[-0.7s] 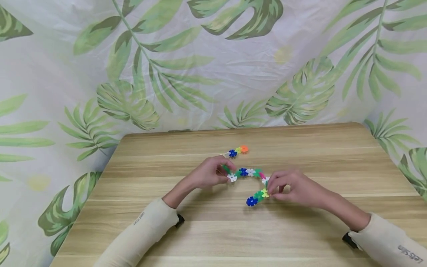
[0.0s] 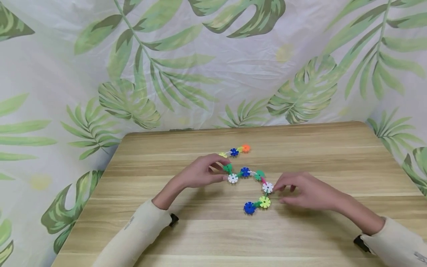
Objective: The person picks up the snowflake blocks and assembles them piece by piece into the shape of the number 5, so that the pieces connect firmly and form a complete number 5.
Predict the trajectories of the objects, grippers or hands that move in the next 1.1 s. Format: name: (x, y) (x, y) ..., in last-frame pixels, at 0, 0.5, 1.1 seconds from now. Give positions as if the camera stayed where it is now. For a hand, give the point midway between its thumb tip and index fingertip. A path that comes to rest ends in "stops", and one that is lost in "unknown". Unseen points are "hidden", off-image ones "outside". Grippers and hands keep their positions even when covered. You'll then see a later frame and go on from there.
left hand: (220, 170) (211, 166) (224, 164)
right hand: (267, 195) (275, 186) (256, 194)

